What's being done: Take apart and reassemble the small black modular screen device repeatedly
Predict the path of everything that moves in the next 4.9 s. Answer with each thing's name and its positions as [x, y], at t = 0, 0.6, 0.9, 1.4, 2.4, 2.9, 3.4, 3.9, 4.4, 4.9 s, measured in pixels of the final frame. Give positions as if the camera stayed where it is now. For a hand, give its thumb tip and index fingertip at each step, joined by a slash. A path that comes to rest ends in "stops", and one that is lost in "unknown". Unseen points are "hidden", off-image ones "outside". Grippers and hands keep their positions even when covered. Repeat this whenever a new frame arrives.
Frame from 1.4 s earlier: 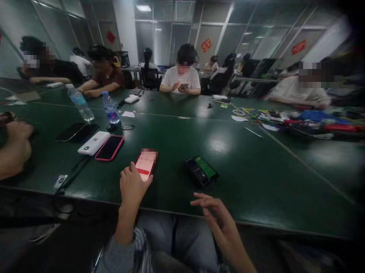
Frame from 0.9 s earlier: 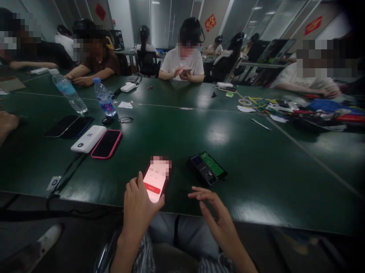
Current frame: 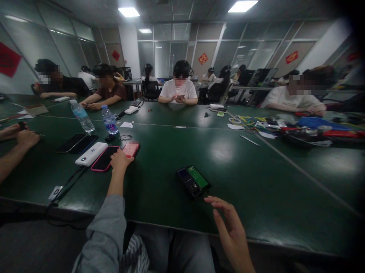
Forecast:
black device casing: [189, 184] [189, 184] [189, 184] [189, 184] [189, 184] [189, 184] [189, 184] [189, 186] [167, 147] [167, 142]
black device casing: [199, 181] [199, 181] [199, 181] [199, 181] [199, 181] [199, 181] [199, 181] [198, 182] [175, 150] [175, 144]
green circuit board with small screen: [198, 177] [198, 177] [198, 177] [198, 177] [198, 177] [198, 177] [198, 177] [197, 178] [175, 147] [176, 142]
left hand: [133, 158]/[120, 151] [133, 156]/[120, 151] [129, 136]/[115, 131] [187, 124]/[187, 124] outside [194, 260]/[203, 271] outside [188, 198]/[188, 162] [170, 147]/[167, 139] [169, 142]/[164, 135]
right hand: [215, 210]/[213, 207] [221, 232]/[217, 226] [213, 221]/[210, 216] [165, 173]/[168, 161] [206, 147]/[203, 146] [200, 151]/[196, 150] [199, 157]/[196, 155] [196, 199]/[190, 163] [170, 157]/[175, 140] [173, 150]/[177, 138]

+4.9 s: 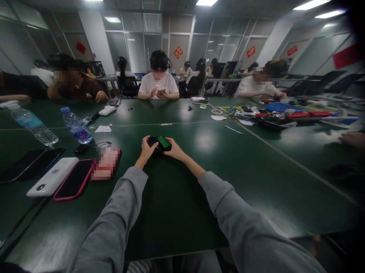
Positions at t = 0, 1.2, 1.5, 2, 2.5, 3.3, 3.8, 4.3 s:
black device casing: [154, 144] [154, 152] [153, 152] [153, 151] [152, 152] [149, 152] stops
left hand: [157, 143]/[150, 136] [149, 142]/[152, 141] [149, 142]/[152, 140] [148, 141]/[152, 139] [148, 140]/[151, 140] [169, 146]/[170, 144] [199, 182]/[195, 178] [180, 161]/[181, 160]
right hand: [162, 153]/[164, 137] [162, 151]/[164, 141] [164, 151]/[163, 141] [163, 151]/[161, 143] [171, 148]/[165, 140] [177, 141]/[176, 138] [183, 135]/[179, 132] [183, 146]/[180, 144]

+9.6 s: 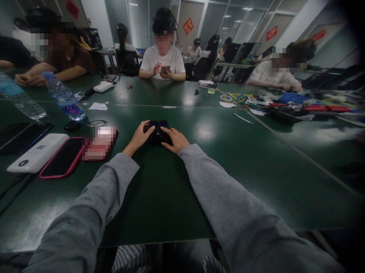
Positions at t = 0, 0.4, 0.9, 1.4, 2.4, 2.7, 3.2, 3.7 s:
left hand: [153, 127]/[151, 121] [153, 127]/[150, 121] [153, 127]/[150, 121] [154, 127]/[151, 121] [152, 126]/[155, 122] [150, 127]/[154, 121] [136, 129]/[131, 117] [118, 139]/[99, 128]

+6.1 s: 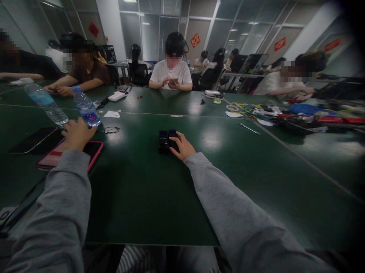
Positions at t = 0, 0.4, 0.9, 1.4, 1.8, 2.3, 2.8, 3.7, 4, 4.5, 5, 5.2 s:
left hand: [103, 124]/[89, 118] [165, 131]/[161, 124] [163, 133]/[163, 129] [159, 131]/[159, 128] [159, 131]/[160, 128] [161, 133]/[163, 130] [158, 131]/[160, 129] [159, 131]/[160, 129] [161, 133]/[161, 129] [159, 132]/[160, 129] [161, 140]/[161, 131] [167, 149]/[167, 136]

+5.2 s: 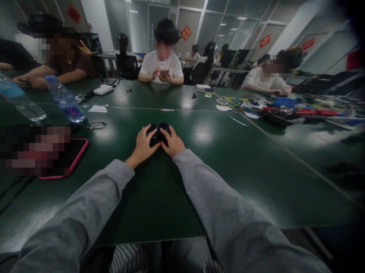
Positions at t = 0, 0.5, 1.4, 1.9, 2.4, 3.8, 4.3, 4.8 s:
black device casing: [152, 136] [141, 129] [141, 129] [141, 128] [146, 123] [140, 124] [141, 128] [140, 128]
black device casing: [164, 133] [166, 132] [175, 126] [176, 124] [176, 124] [176, 124] [175, 126] [173, 127]
green circuit board with small screen: hidden hidden [165, 133] [162, 126] [164, 125] [163, 128] stops
left hand: [158, 144]/[157, 130] [148, 136]/[147, 127] [147, 136]/[144, 125] [148, 136]/[143, 123] [152, 132]/[145, 117] [148, 136]/[151, 128] [139, 131]/[142, 130] [139, 130]/[142, 128]
right hand: [161, 142]/[161, 129] [164, 141]/[162, 129] [173, 130]/[175, 120] [161, 139]/[156, 130] [162, 135]/[159, 124] [163, 135]/[161, 126] [173, 131]/[175, 123] [173, 132]/[174, 126]

